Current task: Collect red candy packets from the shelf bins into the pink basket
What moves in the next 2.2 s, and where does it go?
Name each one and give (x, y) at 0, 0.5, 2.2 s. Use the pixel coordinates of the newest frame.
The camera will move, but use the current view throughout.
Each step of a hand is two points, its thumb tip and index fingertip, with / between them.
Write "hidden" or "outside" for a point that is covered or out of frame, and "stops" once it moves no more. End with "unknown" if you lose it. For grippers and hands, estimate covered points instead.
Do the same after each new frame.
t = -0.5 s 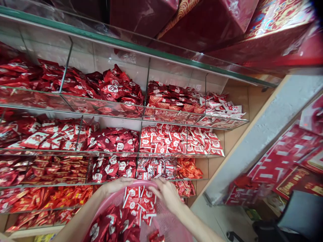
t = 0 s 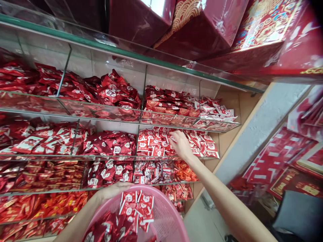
pink plastic basket: (134, 223) (135, 224) outside
right hand: (170, 138)/(169, 134) (167, 143)/(165, 131) (145, 194)/(143, 175)

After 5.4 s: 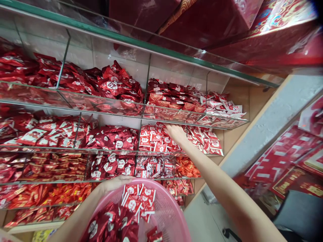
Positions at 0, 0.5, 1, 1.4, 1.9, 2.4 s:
pink plastic basket: (136, 219) (135, 228) (134, 226) (133, 224) (134, 222) (135, 219)
right hand: (165, 129)/(164, 125) (150, 187)/(146, 178) (137, 195)/(136, 191) (133, 195)/(131, 186) (136, 192)/(135, 181) (167, 137)/(167, 129)

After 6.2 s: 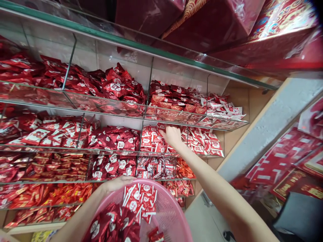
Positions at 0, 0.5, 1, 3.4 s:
pink plastic basket: (137, 219) (135, 226) hidden (136, 218)
right hand: (161, 130)/(165, 132) (159, 133)/(164, 132) (162, 133)/(167, 131) (142, 173)/(141, 168)

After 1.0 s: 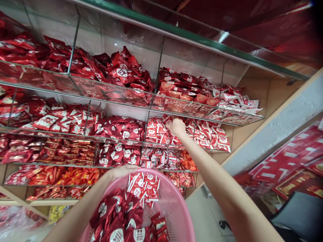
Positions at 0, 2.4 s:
right hand: (168, 125)/(172, 123) (147, 162)/(146, 157)

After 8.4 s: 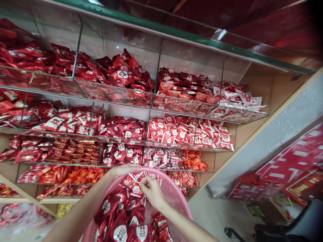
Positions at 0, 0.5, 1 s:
right hand: (141, 183)/(141, 187) (141, 179)/(142, 176) (167, 127)/(162, 120)

